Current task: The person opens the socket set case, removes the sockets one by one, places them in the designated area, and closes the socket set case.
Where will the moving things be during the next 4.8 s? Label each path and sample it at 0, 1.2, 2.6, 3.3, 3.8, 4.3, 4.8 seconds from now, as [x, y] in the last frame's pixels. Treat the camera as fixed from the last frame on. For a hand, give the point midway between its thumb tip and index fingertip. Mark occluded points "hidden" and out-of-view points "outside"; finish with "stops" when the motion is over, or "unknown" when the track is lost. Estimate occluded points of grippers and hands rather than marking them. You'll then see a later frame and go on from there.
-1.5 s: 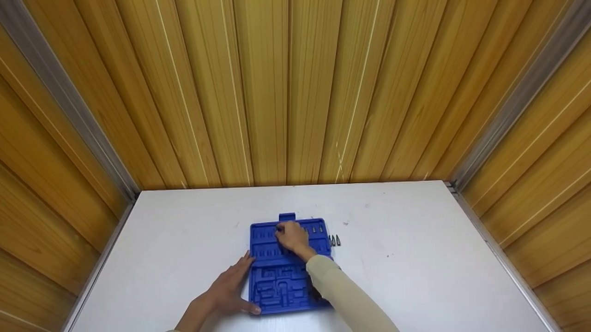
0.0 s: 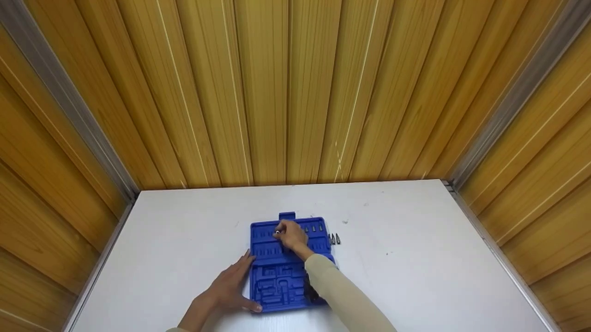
small metal bit socket: [278, 231] [320, 220] [345, 232] [343, 238] stops
right hand: [280, 236] [322, 223] [348, 235] [346, 242] [350, 237] [340, 230] [306, 232]

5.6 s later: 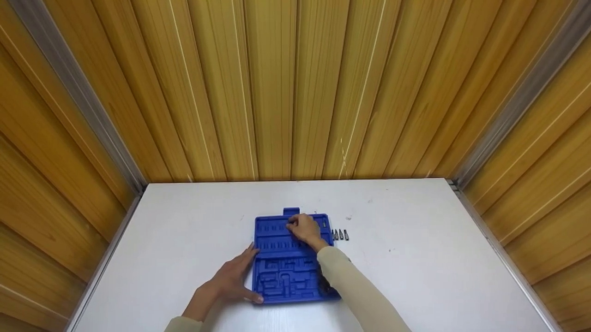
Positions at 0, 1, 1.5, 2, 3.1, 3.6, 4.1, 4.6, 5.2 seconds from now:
small metal bit socket: [289, 223] [290, 221] [298, 226] [320, 226] [350, 228] [352, 234] stops
right hand: [293, 226] [294, 228] [304, 232] [324, 230] [354, 231] [355, 239] [355, 239] [358, 241] [355, 232]

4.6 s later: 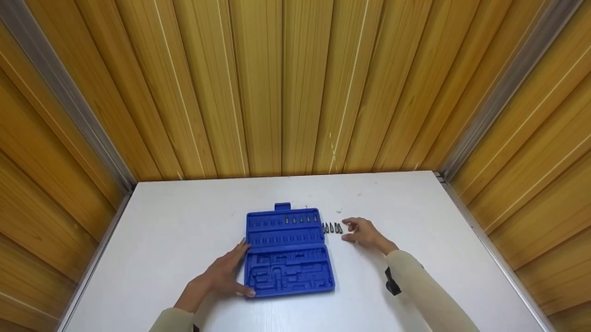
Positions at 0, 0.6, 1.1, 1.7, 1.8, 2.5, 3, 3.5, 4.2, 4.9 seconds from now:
small metal bit socket: [287, 220] [287, 220] [287, 220] [289, 218] [289, 217] [288, 217] [290, 214] [312, 212] [340, 212] [350, 219]
right hand: [348, 233] [345, 224] [310, 217] [291, 222] [290, 222] [291, 222] [295, 222] [317, 217] [342, 215] [353, 223]

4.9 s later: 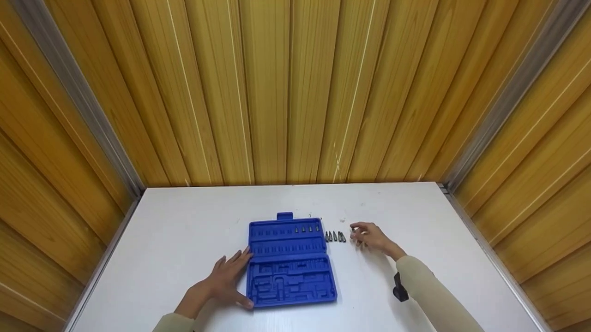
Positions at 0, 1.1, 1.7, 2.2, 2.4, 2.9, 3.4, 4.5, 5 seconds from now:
small metal bit socket: [296, 231] [296, 231] [296, 231] [296, 231] [296, 231] [298, 228] [297, 226] [299, 221] [319, 218]
right hand: [356, 233] [351, 240] [351, 229] [333, 227] [324, 226] [301, 230] [301, 230] [304, 228] [322, 223]

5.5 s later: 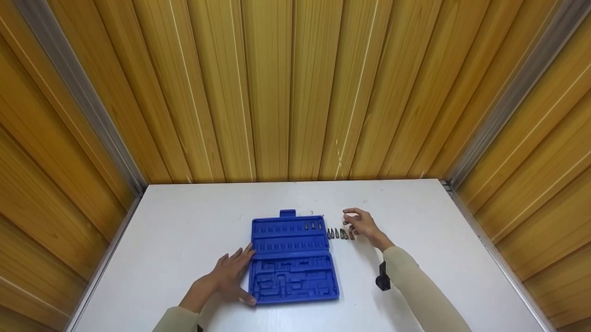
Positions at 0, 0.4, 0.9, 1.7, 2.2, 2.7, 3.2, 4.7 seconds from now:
small metal bit socket: [345, 217] [350, 220] [354, 225] [355, 231] stops
right hand: [349, 217] [354, 222] [358, 230] [359, 236] [359, 239] [358, 233] [337, 229] [310, 227]

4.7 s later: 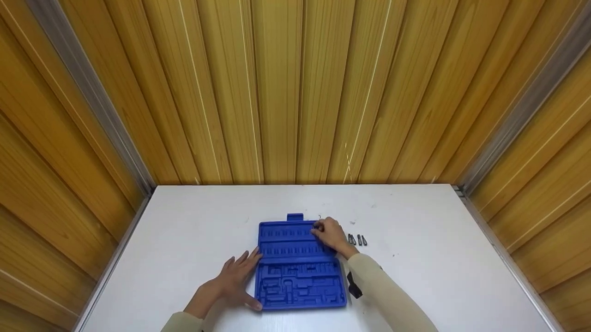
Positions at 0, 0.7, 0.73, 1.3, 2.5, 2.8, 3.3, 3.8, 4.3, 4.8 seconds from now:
small metal bit socket: [315, 228] [315, 228] [314, 228] [321, 225] [358, 228] [364, 230] [373, 234] [369, 239] [367, 239] hidden
right hand: [318, 232] [318, 234] [318, 234] [325, 232] [361, 232] [368, 233] [377, 237] [372, 243] [371, 244] [364, 236]

